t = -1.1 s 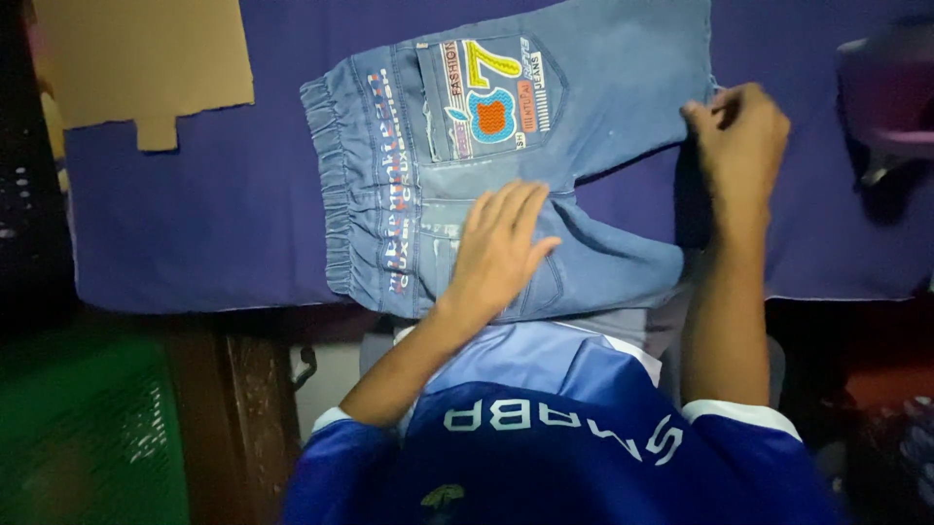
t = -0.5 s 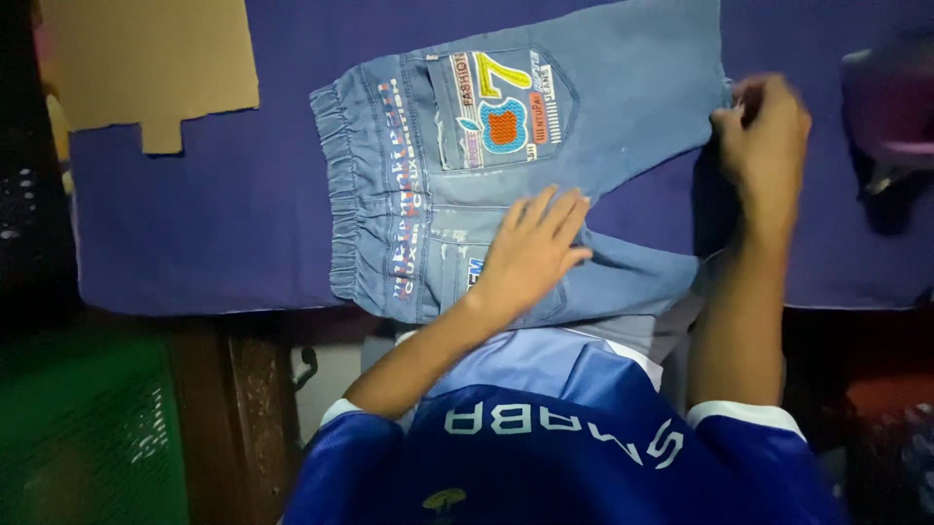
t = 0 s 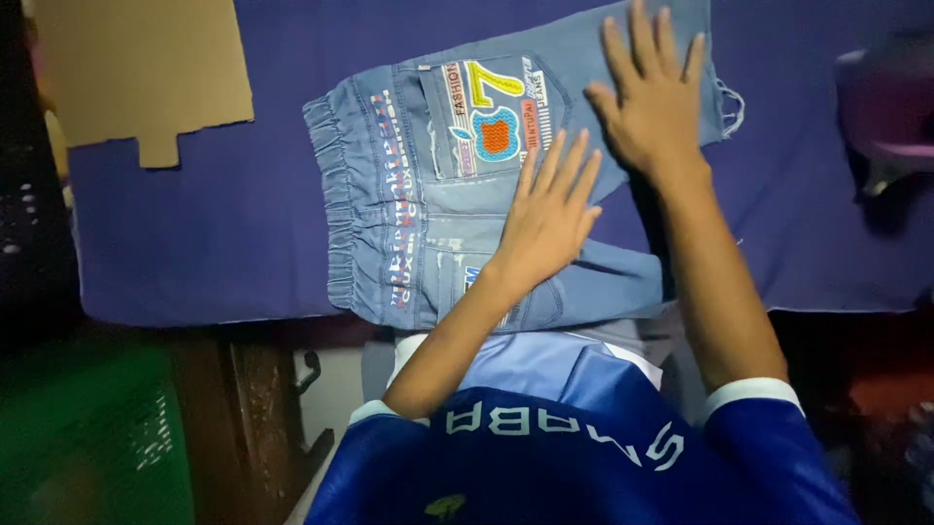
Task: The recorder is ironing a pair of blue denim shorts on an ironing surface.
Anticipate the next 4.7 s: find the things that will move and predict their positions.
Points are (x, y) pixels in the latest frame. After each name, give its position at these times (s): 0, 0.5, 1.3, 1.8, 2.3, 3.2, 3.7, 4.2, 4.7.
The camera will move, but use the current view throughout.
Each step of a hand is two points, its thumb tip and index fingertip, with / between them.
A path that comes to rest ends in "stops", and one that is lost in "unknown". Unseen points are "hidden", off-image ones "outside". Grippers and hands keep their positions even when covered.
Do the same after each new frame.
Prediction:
pink and white clothes iron: (890, 106) (890, 106) (890, 106) (890, 106) (801, 55) (636, 99) (637, 111) (629, 122) (687, 66)
left hand: (597, 212)/(595, 150) (591, 190)/(596, 145) (521, 114)/(516, 63) (349, 103)/(333, 54) (340, 105)/(331, 88) (333, 101)/(318, 86) (328, 97)/(310, 82) stops
right hand: (584, 92)/(609, 23) (609, 58)/outside (621, 117)/(655, 56) (895, 137)/(923, 138) (835, 125)/(846, 55) (628, 132)/(605, 117) (617, 138)/(608, 139) (594, 147)/(589, 147) (663, 40)/(665, 33)

